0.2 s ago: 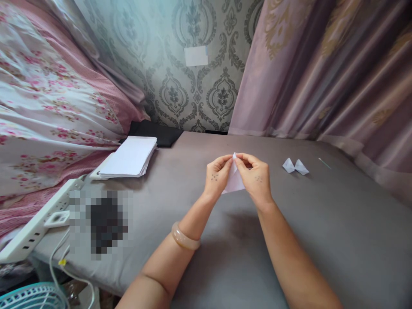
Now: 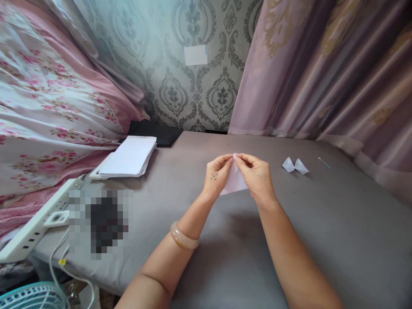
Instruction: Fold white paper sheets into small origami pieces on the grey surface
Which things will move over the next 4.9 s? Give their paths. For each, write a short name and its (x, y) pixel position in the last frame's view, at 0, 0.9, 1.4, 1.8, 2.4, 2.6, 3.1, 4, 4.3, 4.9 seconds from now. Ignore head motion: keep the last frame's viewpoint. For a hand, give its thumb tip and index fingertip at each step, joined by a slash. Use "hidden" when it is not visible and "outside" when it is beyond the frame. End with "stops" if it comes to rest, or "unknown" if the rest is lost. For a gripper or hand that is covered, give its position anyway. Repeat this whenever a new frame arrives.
white folded paper sheet: (234, 178) (229, 179) (230, 181) (231, 179) (226, 179) (225, 180) (221, 177) (229, 181) (228, 181) (228, 184)
left hand: (235, 159)/(237, 157) (232, 155)/(232, 157) (232, 153)/(232, 156) (233, 156)/(231, 156) (229, 156)/(228, 158) (227, 156)/(226, 157) (227, 155)/(227, 154) (233, 155)/(231, 157) (233, 155)/(228, 159) (229, 156)/(226, 160)
right hand: (236, 157)/(234, 156) (232, 160)/(231, 170) (228, 161)/(230, 156) (230, 159)/(233, 153) (227, 161)/(227, 153) (226, 162)/(224, 153) (232, 166)/(221, 150) (230, 159)/(230, 160) (229, 160)/(228, 163) (227, 163)/(226, 167)

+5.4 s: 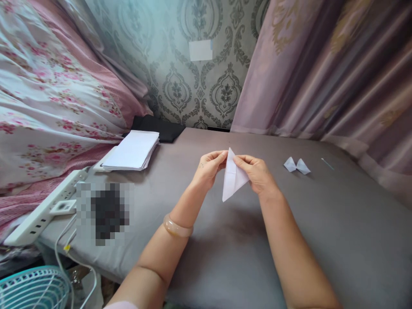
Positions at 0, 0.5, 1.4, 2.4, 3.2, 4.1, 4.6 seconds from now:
white folded paper sheet: (233, 176) (246, 170) (230, 157) (224, 159) (231, 187) (230, 196) (228, 196)
left hand: (231, 152)/(232, 155) (244, 163)/(244, 164) (221, 159)/(226, 150) (224, 159)/(226, 155) (226, 178)/(228, 183) (221, 189)/(224, 191) (218, 189)/(223, 188)
right hand: (234, 158)/(233, 159) (249, 153)/(247, 156) (240, 160)/(235, 149) (237, 165)/(225, 150) (241, 181)/(236, 187) (241, 193)/(239, 195) (239, 195)/(229, 187)

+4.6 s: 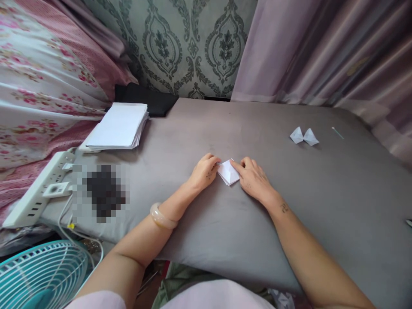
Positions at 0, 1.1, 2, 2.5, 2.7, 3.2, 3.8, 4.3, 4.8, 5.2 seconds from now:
left hand: (217, 166)/(223, 164) (225, 176)/(225, 173) (213, 176)/(225, 178) (213, 178)/(227, 173) (214, 180)/(227, 176) (224, 172)/(234, 168) (222, 179)/(225, 170) (223, 171)/(224, 172) (218, 166)/(218, 169) (218, 166)/(217, 169)
right hand: (241, 170)/(229, 162) (230, 177)/(230, 169) (240, 173)/(232, 168) (246, 179)/(233, 173) (240, 188)/(228, 175) (238, 189)/(227, 177) (236, 184)/(231, 174) (233, 182)/(231, 175) (242, 170)/(240, 173) (242, 170)/(243, 175)

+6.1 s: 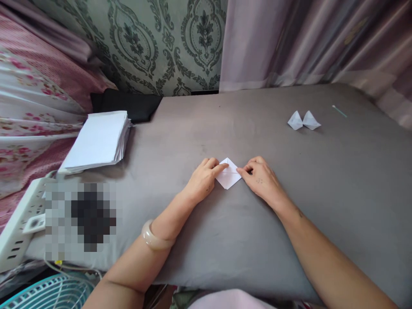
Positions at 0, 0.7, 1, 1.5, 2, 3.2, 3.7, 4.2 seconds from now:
white folded paper sheet: (228, 173) (225, 173) (223, 170) (225, 174) (225, 173) (224, 158) (228, 164) (225, 169)
left hand: (214, 171)/(229, 166) (212, 169)/(219, 160) (210, 168)/(210, 162) (215, 167)/(212, 166) (216, 171)/(214, 169) (222, 170)/(221, 164) (213, 167)/(217, 166) (217, 174)/(221, 176)
right hand: (238, 168)/(244, 175) (228, 180)/(223, 173) (224, 183)/(221, 171) (228, 182)/(225, 177) (230, 172)/(234, 176) (232, 167)/(237, 168) (239, 167)/(237, 158) (240, 173)/(231, 172)

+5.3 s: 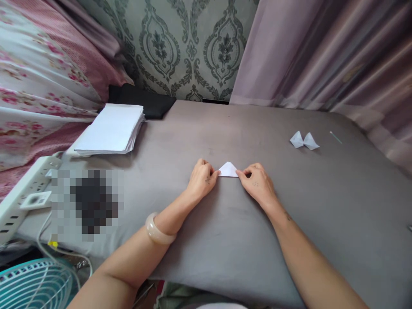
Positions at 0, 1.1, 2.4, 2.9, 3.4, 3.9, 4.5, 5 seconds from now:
left hand: (218, 172)/(215, 175) (226, 175)/(230, 171) (223, 170)/(228, 169) (215, 171)/(219, 170) (214, 172)/(219, 172) (218, 173)/(220, 173) (218, 170)/(219, 169) (224, 171)/(225, 174)
right hand: (238, 171)/(242, 178) (236, 173)/(245, 175) (241, 171)/(242, 174) (241, 172)/(241, 169) (242, 184)/(232, 179) (236, 188)/(229, 173) (232, 182)/(227, 175) (231, 189)/(233, 174)

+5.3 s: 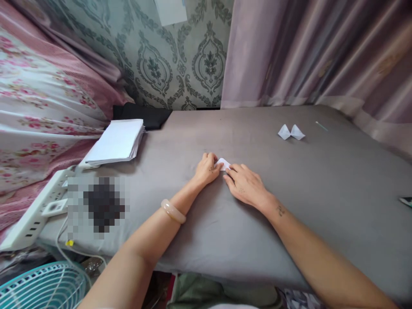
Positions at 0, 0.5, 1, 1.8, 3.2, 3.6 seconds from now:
white folded paper sheet: (223, 165) (221, 167) (231, 164) (239, 169) (227, 157) (227, 157)
left hand: (221, 164)/(218, 160) (226, 162)/(220, 163) (229, 160)/(221, 156) (236, 167)/(233, 171) (228, 161)/(225, 163) (228, 161)/(226, 163)
right hand: (227, 176)/(225, 172) (231, 166)/(227, 167) (238, 154)/(234, 160) (245, 151)/(243, 164) (239, 158)/(235, 153) (235, 163)/(230, 153)

